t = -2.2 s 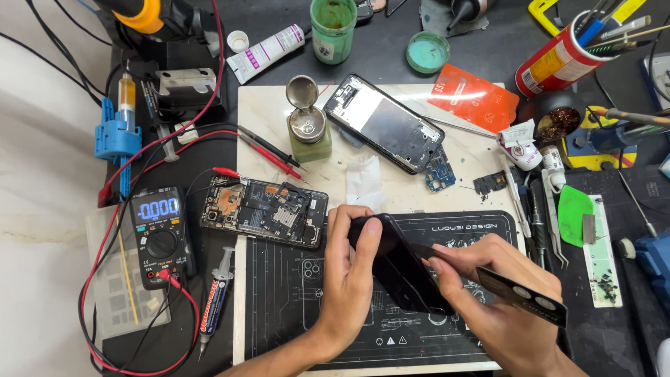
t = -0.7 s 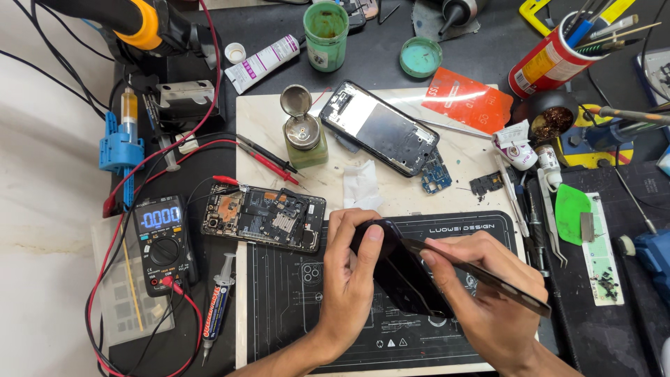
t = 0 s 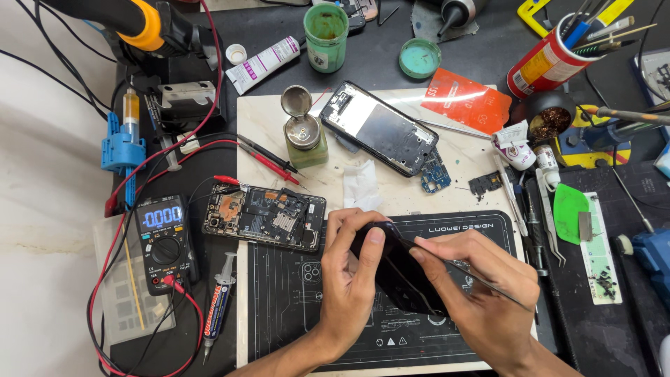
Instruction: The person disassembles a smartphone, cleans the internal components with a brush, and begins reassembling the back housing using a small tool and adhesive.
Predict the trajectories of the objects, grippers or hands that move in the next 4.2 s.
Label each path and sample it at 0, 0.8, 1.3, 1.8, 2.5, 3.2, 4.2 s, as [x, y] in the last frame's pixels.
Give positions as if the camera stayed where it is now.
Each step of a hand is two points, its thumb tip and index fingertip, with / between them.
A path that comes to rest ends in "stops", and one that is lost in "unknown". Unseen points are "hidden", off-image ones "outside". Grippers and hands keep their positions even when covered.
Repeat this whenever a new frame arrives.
black smartphone: [400, 270] [400, 269] [404, 277] [408, 281] [384, 267] [390, 273] [386, 273]
flat metal pry tool with black handle: [471, 274] [473, 275] [458, 277] [463, 278] [488, 313] [470, 311] [474, 317]
left hand: [377, 232]/[386, 221] [372, 233]/[379, 228] [381, 238]/[390, 226] [391, 249]/[395, 235] [408, 271]/[403, 248] [428, 284]/[386, 265] [422, 286]/[390, 269]
right hand: [421, 259]/[423, 241] [424, 255]/[429, 239] [414, 258]/[419, 238] [418, 262]/[423, 241] [438, 287]/[435, 262] [447, 309]/[428, 266] [428, 292]/[426, 270]

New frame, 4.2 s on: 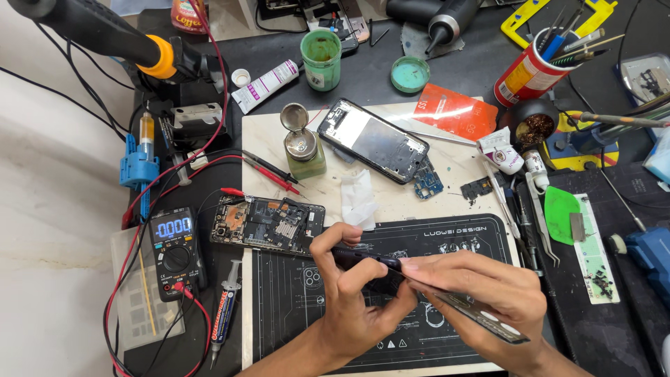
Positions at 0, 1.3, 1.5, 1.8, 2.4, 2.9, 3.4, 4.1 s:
black smartphone: [379, 268] [360, 254] [358, 250] [357, 248] [361, 241] [378, 255] stops
flat metal pry tool with black handle: [461, 305] [307, 115] [308, 116] [308, 113] [490, 254] [476, 301] [462, 301] [465, 311]
left hand: [414, 281]/[381, 262] [386, 250]/[345, 241] [377, 245]/[342, 239] [368, 239]/[348, 239] [355, 224]/[339, 225] [375, 241]/[358, 244] [382, 245]/[361, 244] [381, 239]/[360, 244]
right hand: [418, 285]/[414, 262] [298, 129]/[303, 120] [300, 132]/[306, 123] [300, 129]/[308, 121] [429, 240]/[432, 225] [420, 279]/[426, 263] [411, 276]/[416, 260] [423, 297]/[421, 271]

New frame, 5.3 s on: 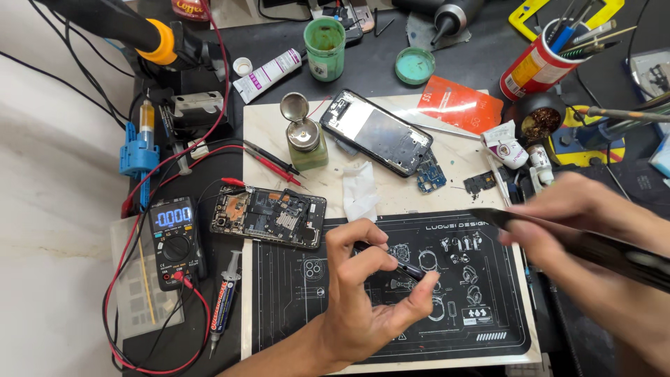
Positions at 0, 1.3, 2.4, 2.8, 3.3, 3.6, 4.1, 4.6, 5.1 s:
black smartphone: [396, 264] [392, 266] [406, 267] [405, 269] [402, 276] [404, 265] [405, 258] [401, 255] [403, 260]
flat metal pry tool with black handle: [581, 244] [466, 166] [510, 316] [496, 319] [490, 316] [511, 301] [513, 299] [545, 276] [340, 105]
left hand: [435, 283]/[387, 255] [432, 277]/[381, 253] [447, 291]/[398, 255] [447, 286]/[398, 255] [446, 283]/[392, 250] [454, 287]/[381, 209] [445, 290]/[386, 211] [434, 285]/[383, 215] [436, 290]/[386, 219]
right hand: [523, 229]/[523, 212] [405, 176]/[417, 167] [458, 303]/[444, 264] [443, 303]/[433, 262] [441, 292]/[435, 258] [457, 278]/[458, 252] [455, 283]/[459, 255] [519, 260]/[530, 241] [326, 127]/[329, 115]

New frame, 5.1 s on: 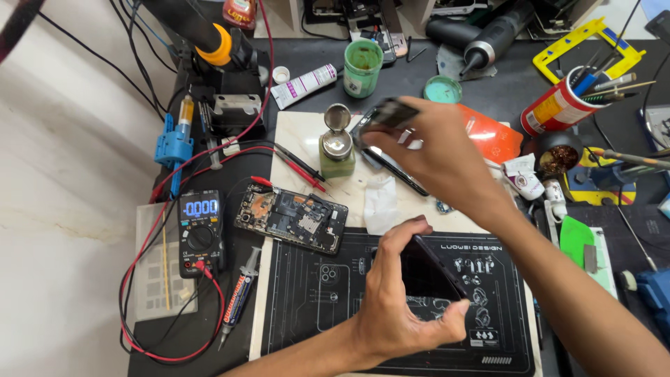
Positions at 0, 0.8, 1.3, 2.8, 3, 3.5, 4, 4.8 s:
flat metal pry tool with black handle: [383, 119] [355, 108] [568, 308] [540, 331] [541, 332] [530, 328] [517, 325] [563, 260]
right hand: [368, 139]/[370, 128] [340, 131]/[346, 117] [495, 276]/[509, 275] [479, 298]/[490, 297] [475, 297]/[490, 297] [471, 295]/[485, 294] [463, 292]/[476, 285] [496, 236]/[518, 224]

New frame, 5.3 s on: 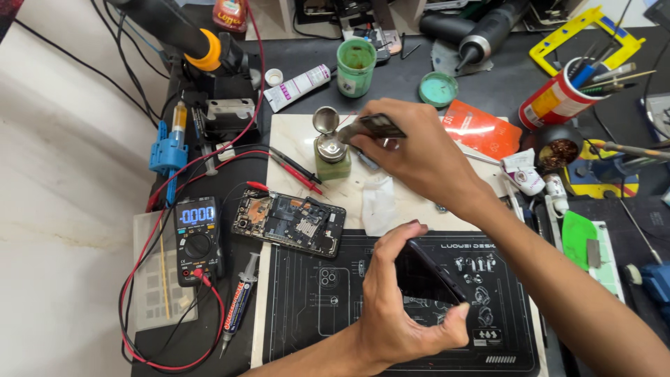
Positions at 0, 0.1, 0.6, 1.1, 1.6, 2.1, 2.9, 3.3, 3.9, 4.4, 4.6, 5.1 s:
black smartphone: [427, 275] [427, 275] [428, 274] [430, 270] [429, 271] [427, 270] [425, 270] [429, 274] [443, 281] [461, 280] [454, 282] [446, 281]
flat metal pry tool with black handle: [368, 128] [359, 126] [362, 133] [534, 280] [531, 312] [514, 309] [496, 308] [492, 304] [500, 299] [599, 277] [594, 283] [572, 276]
left hand: [459, 304]/[410, 234] [458, 303]/[411, 235] [460, 303]/[413, 234] [464, 303]/[411, 230] [469, 303]/[412, 229] [466, 301]/[412, 228] [471, 300]/[413, 222] [475, 306]/[422, 228] [485, 314]/[440, 236] [459, 312]/[464, 242] [452, 310]/[469, 248] [445, 305]/[465, 248]
right hand: [354, 143]/[358, 127] [346, 139]/[347, 125] [347, 144]/[354, 137] [473, 270]/[477, 253] [477, 298]/[484, 278] [467, 286]/[474, 268] [446, 276]/[457, 257] [450, 277]/[458, 253] [470, 284]/[470, 254] [534, 283]/[536, 263] [541, 287]/[541, 270] [523, 285]/[522, 270]

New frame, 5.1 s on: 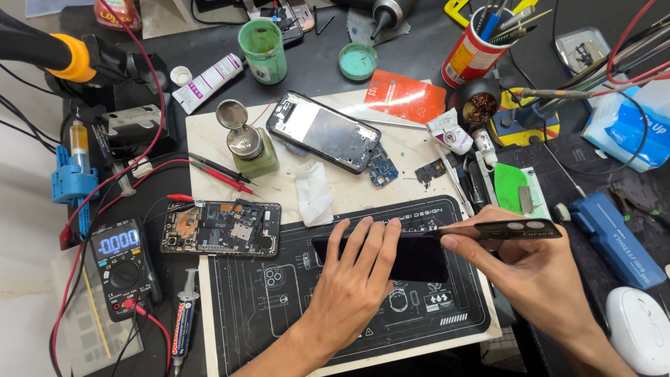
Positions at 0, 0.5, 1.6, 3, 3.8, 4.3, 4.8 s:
black smartphone: [383, 258] [376, 260] [385, 274] [357, 266] [357, 265] [351, 267] [351, 271]
flat metal pry tool with black handle: [494, 229] [480, 238] [481, 257] [245, 102] [267, 143] [410, 186] [469, 264]
left hand: [389, 280]/[393, 222] [380, 268]/[396, 226] [430, 304]/[379, 240] [397, 315]/[359, 249] [396, 313]/[359, 252] [391, 313]/[352, 247] [397, 311]/[357, 250]
right hand: [452, 247]/[450, 232] [446, 253]/[440, 239] [441, 279]/[435, 266] [235, 126]/[244, 115] [262, 158]/[245, 140] [369, 205]/[368, 185] [432, 283]/[430, 277]

